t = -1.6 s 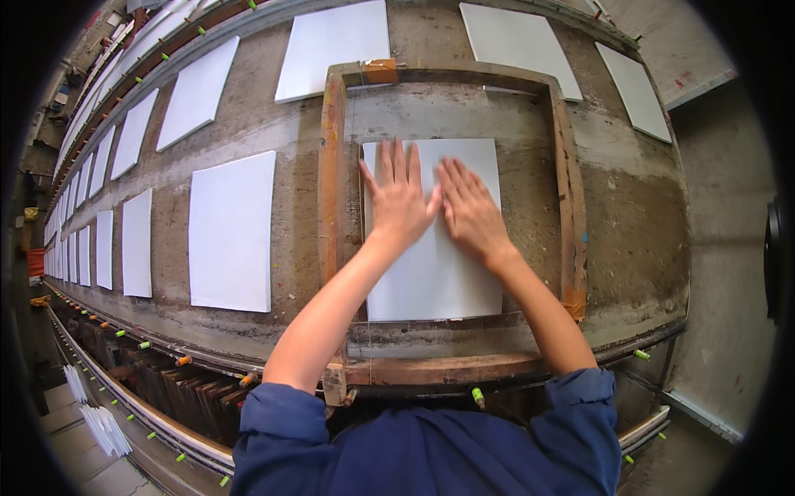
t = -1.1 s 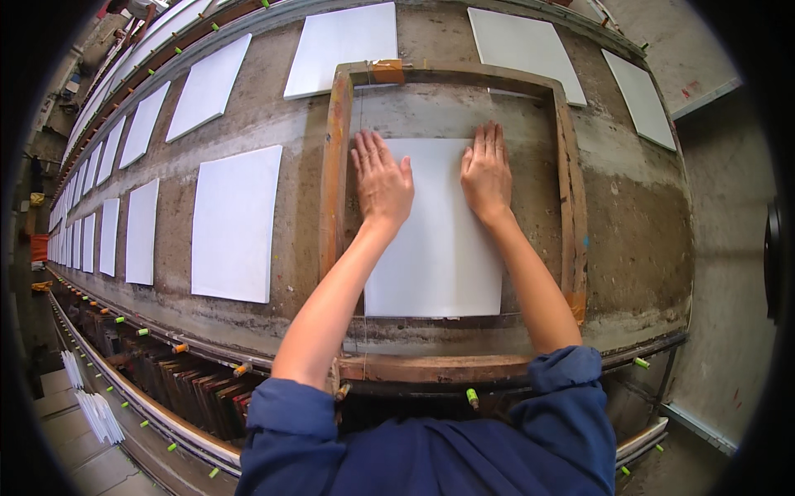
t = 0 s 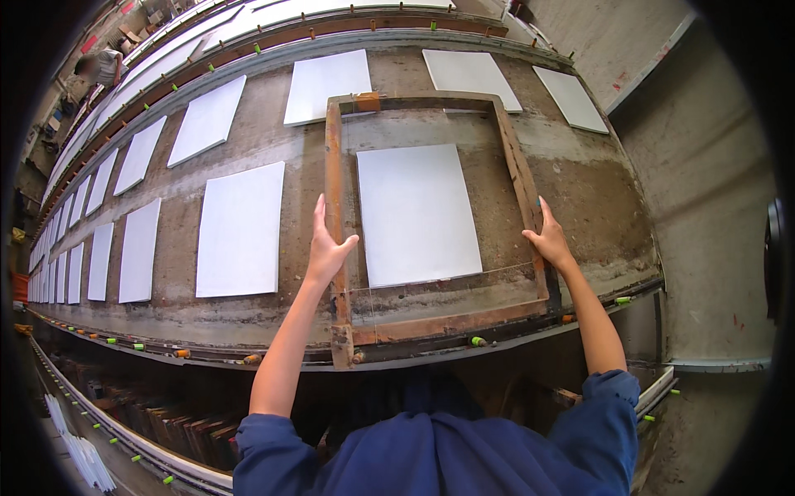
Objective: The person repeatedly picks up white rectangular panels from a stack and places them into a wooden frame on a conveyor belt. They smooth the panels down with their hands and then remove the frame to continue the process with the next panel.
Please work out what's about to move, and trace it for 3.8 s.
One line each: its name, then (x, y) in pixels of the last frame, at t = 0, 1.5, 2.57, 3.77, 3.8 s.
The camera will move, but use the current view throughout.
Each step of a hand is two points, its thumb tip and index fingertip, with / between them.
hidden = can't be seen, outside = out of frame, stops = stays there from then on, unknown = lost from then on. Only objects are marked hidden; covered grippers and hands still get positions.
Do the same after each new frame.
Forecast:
wooden frame: (437, 213) (567, 211) (284, 197) stops
left hand: (349, 238)/(321, 193) (510, 227)/(513, 187) (537, 232)/(521, 202) (279, 340)/(273, 326) (279, 340)/(273, 327)
right hand: (524, 233)/(543, 196) (615, 225)/(624, 196) (617, 231)/(624, 211) (354, 303)/(339, 290) (348, 307)/(334, 294)

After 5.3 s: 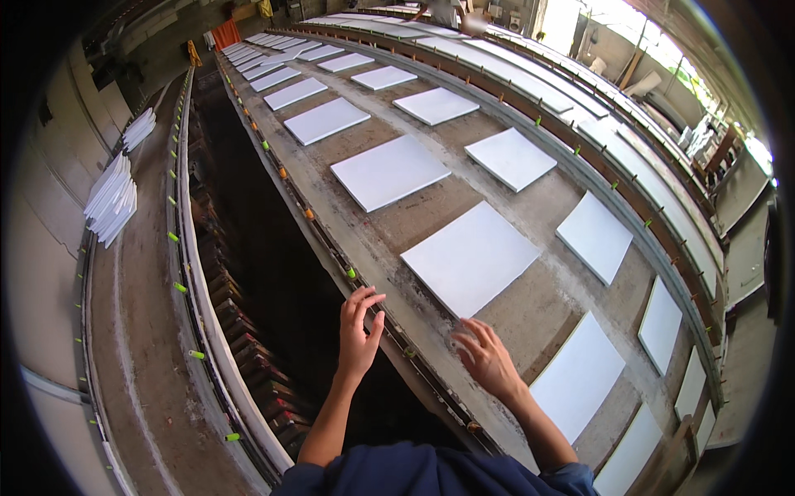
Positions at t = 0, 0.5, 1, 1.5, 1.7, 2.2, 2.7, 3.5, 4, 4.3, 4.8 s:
left hand: (383, 314)/(383, 299) (368, 278)/(373, 270) (350, 216)/(356, 208) (357, 204)/(367, 198) (341, 192)/(351, 185) (307, 167)/(314, 163) (292, 151)/(298, 147) (266, 124)/(270, 121) (262, 110)/(265, 108) (260, 97)/(262, 94) (247, 92)/(250, 89)
right hand: (460, 350)/(455, 333) (430, 326)/(427, 305) (371, 272)/(381, 247) (383, 250)/(399, 239) (377, 236)/(390, 225) (326, 193)/(337, 186) (311, 179)/(320, 171) (272, 137)/(277, 131) (274, 134)/(277, 126) (270, 115)/(275, 110) (252, 99)/(254, 93)

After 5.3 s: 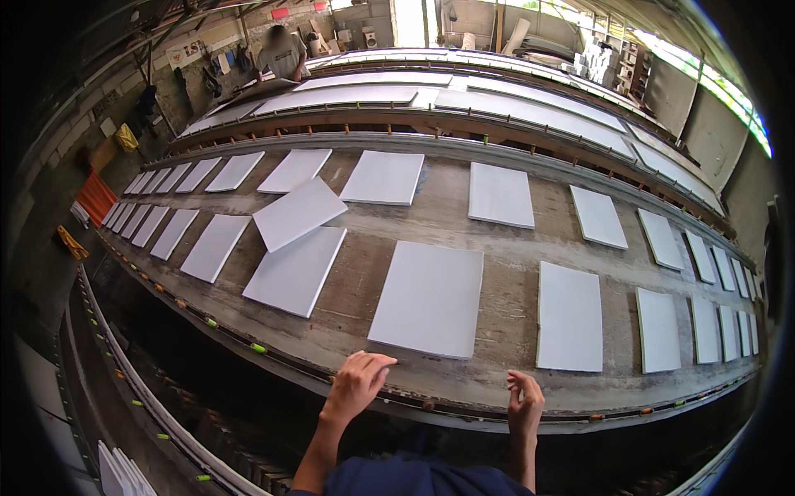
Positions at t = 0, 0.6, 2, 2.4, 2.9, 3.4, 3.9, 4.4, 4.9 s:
white rectangular panel: (298, 213) (298, 213) (442, 304) (543, 345) (554, 339) (645, 355) (661, 345) (692, 345) (721, 349)
left hand: (386, 371)/(393, 360) (246, 242)/(254, 237) (387, 308)/(404, 295) (485, 352)/(489, 336) (494, 363)/(489, 324) (600, 379)/(596, 344) (626, 369)/(620, 338) (666, 372)/(661, 345) (703, 368)/(703, 345)
right hand: (519, 383)/(512, 373) (390, 260)/(385, 256) (467, 374)/(496, 353) (561, 394)/(574, 375) (576, 384)/(585, 364) (652, 391)/(655, 374) (668, 381)/(668, 367) (697, 369)/(696, 356) (719, 373)/(719, 363)

